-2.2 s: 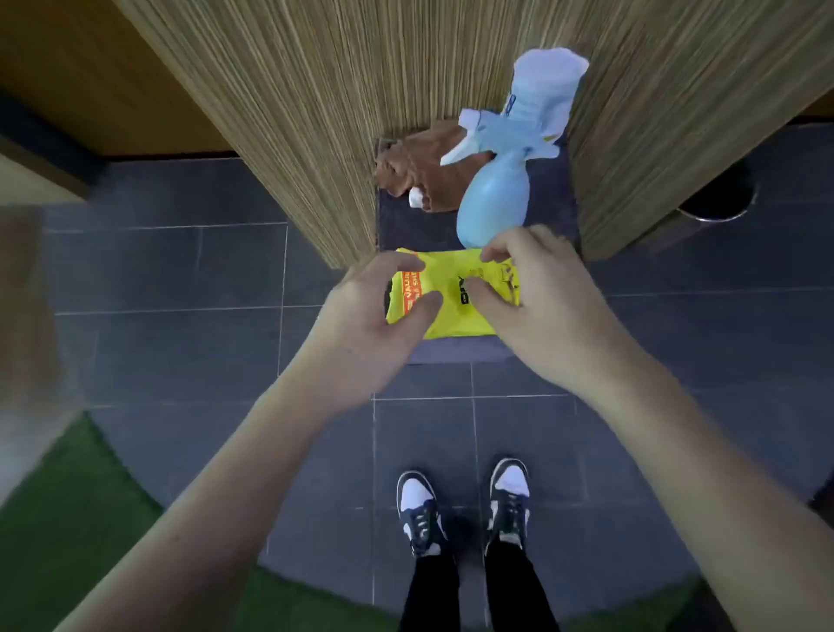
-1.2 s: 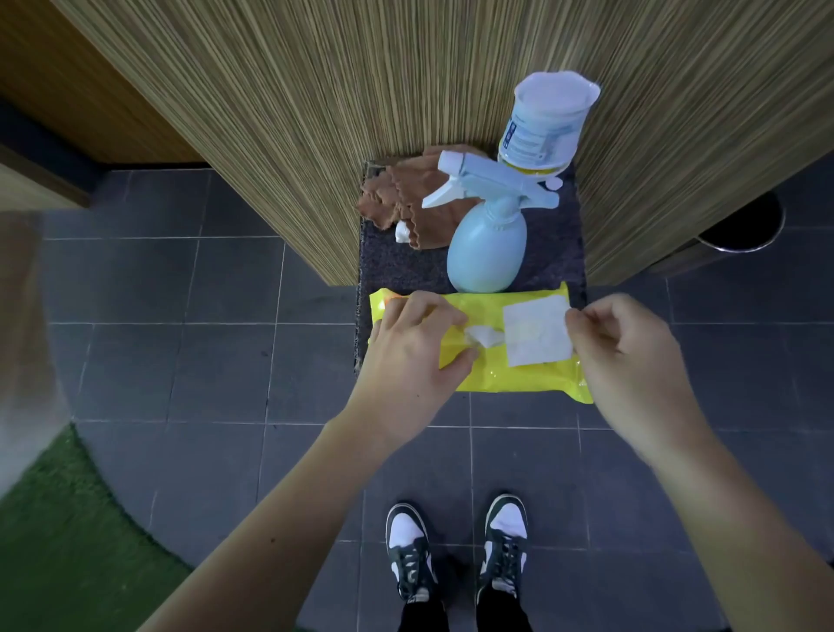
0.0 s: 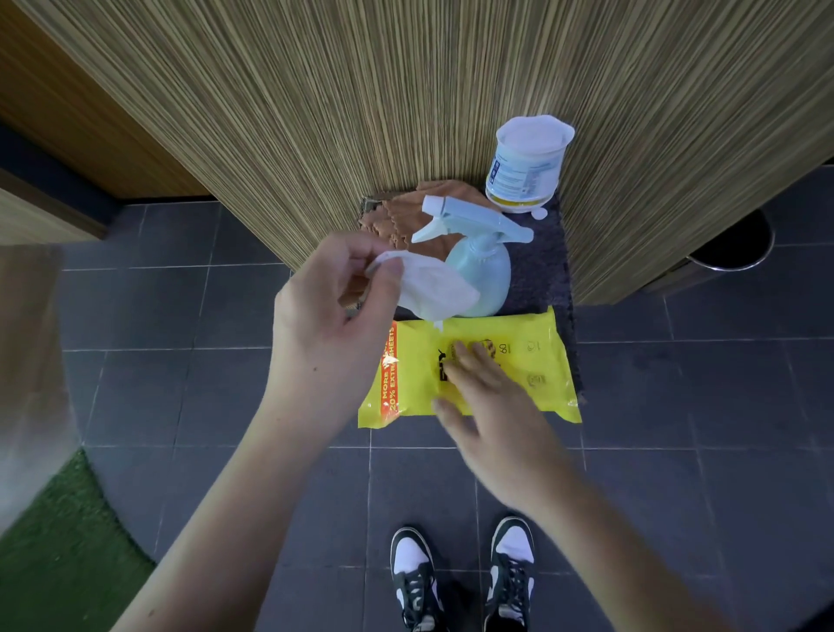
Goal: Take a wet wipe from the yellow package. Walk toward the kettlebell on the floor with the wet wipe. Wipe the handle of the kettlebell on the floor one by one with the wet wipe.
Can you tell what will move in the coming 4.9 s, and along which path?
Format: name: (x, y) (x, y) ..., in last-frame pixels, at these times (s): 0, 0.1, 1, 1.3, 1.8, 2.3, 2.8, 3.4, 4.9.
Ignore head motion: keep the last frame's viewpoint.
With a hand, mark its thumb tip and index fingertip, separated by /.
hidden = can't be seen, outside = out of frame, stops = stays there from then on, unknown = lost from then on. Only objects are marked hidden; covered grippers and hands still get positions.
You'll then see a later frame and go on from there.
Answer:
white wet wipe: (430, 285) (433, 289) hidden hidden hidden hidden hidden hidden outside
right hand: (436, 397)/(446, 365) (429, 434)/(450, 366) unknown

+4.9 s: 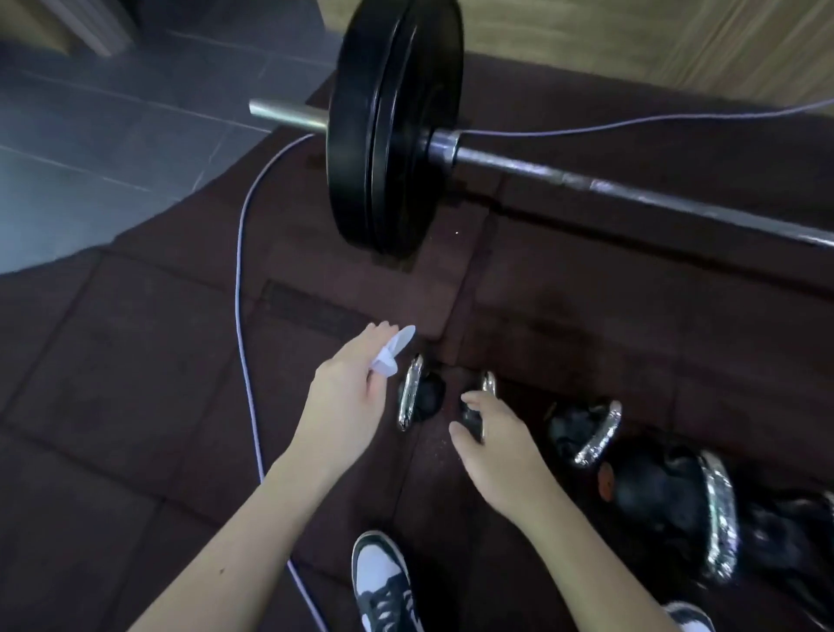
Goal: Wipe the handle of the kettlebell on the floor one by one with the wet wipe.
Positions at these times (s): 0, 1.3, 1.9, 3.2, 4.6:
white wet wipe: (392, 351) (422, 377) (419, 378) (421, 386) (490, 381)
left hand: (364, 370)/(391, 341) (419, 364)/(413, 385) (416, 364)/(427, 386) (419, 382)/(409, 387) (499, 410)/(508, 388)
right hand: (457, 423)/(463, 394) (427, 402)/(436, 373) (429, 401)/(436, 372) (427, 399)/(436, 372) (487, 420)/(491, 388)

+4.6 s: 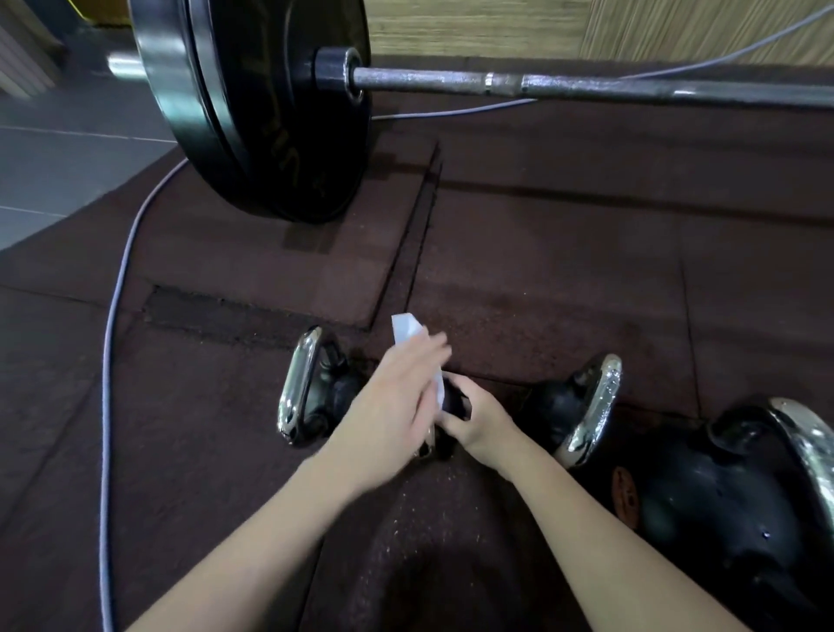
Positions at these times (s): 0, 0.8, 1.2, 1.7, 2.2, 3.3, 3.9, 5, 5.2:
white wet wipe: (413, 341) (442, 341) (440, 459) (441, 409) (398, 328) (636, 386) (624, 402) (615, 409) (616, 438)
left hand: (431, 383)/(444, 351) (419, 325)/(436, 377) (428, 447)/(443, 431) (419, 383)/(445, 401) (405, 313)/(399, 325) (610, 421)/(647, 395) (600, 445)/(637, 399) (592, 477)/(625, 437) (575, 466)/(629, 449)
right hand: (428, 417)/(437, 378) (433, 422)/(437, 381) (432, 421)/(434, 375) (439, 416)/(437, 396) (465, 462)/(457, 444) (568, 471)/(599, 400) (567, 468)/(603, 402) (561, 463)/(607, 403) (565, 509)/(619, 433)

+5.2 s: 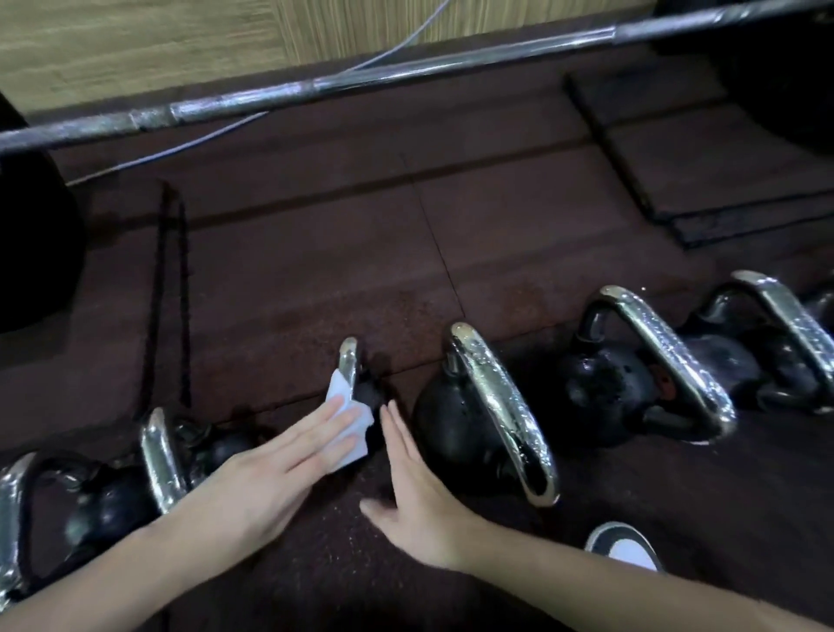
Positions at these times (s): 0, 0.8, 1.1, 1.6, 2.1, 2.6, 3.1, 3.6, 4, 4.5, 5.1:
white wet wipe: (349, 420) (502, 383) (484, 351) (496, 359) (489, 342) (532, 453) (543, 439) (525, 288) (703, 355) (654, 297) (699, 400)
left hand: (319, 465)/(363, 423) (484, 442)/(530, 407) (475, 346)/(489, 332) (499, 351)/(491, 362) (485, 331)/(489, 348) (533, 444)/(534, 415) (550, 463)/(542, 437) (522, 260)/(535, 289) (711, 337)/(681, 348) (660, 297)/(616, 312) (703, 418)/(705, 379)
right hand: (362, 496)/(385, 404) (482, 471)/(511, 383) (499, 488)/(524, 376) (502, 481)/(520, 379) (504, 482)/(522, 380) (506, 479)/(522, 377) (506, 483)/(526, 377) (634, 468)/(659, 436) (621, 440)/(649, 374) (638, 440)/(655, 368) (628, 438)/(650, 375)

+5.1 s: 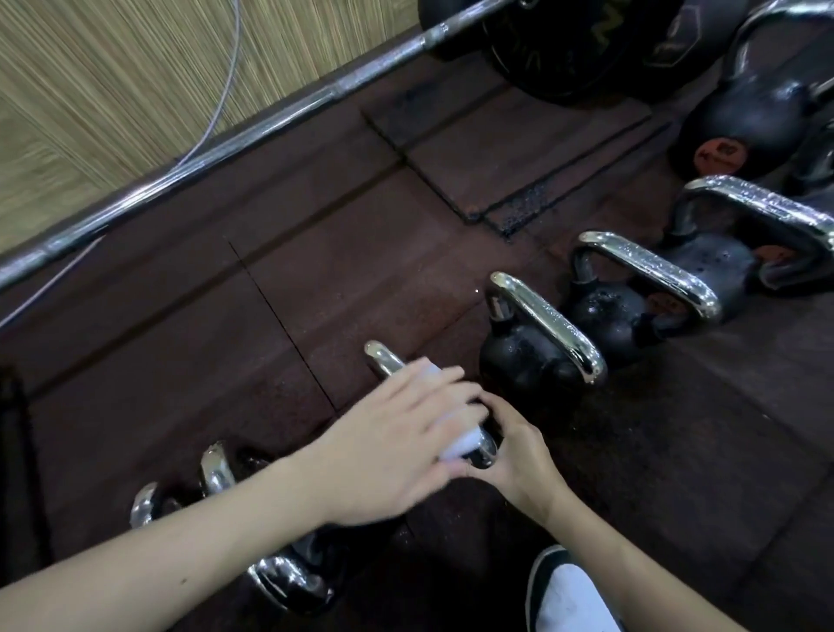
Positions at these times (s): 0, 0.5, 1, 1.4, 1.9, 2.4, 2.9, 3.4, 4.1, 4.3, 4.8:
white wet wipe: (459, 430) (440, 417) (439, 409) (430, 329) (584, 347) (605, 378) (608, 385) (604, 334) (617, 372) (563, 303) (618, 345)
left hand: (456, 452)/(469, 403) (422, 436)/(456, 386) (428, 413)/(450, 366) (427, 326)/(441, 305) (575, 357)/(593, 322) (590, 377)/(594, 367) (590, 385)/(594, 380) (584, 330)/(573, 350) (601, 371)/(588, 373) (557, 299)/(556, 319) (624, 339)/(611, 357)
right hand: (440, 476)/(469, 391) (442, 479)/(471, 388) (441, 475)/(472, 384) (473, 453)/(494, 389) (528, 405)/(563, 343) (537, 399)/(561, 346) (538, 387)/(565, 343) (533, 398)/(566, 337) (542, 386)/(568, 343) (529, 405)/(566, 338) (539, 400)/(569, 338)

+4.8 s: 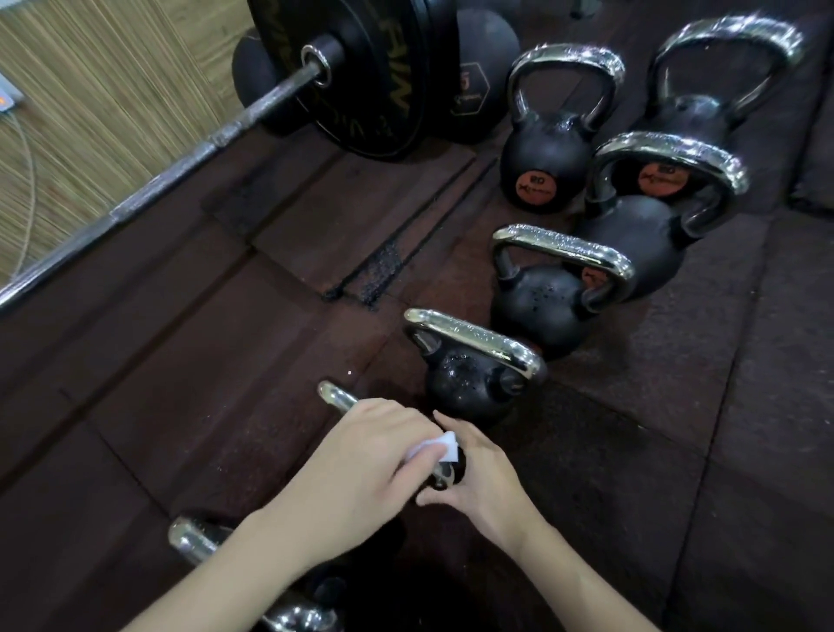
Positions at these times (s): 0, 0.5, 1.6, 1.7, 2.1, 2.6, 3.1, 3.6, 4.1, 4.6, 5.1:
white wet wipe: (440, 448) (474, 307) (508, 336) (511, 339) (546, 358) (527, 350) (487, 208) (636, 268) (627, 258) (530, 222) (595, 239)
left hand: (441, 444)/(440, 460) (458, 302)/(470, 316) unknown
right hand: (411, 502)/(432, 414) (478, 440)/(510, 367) unknown

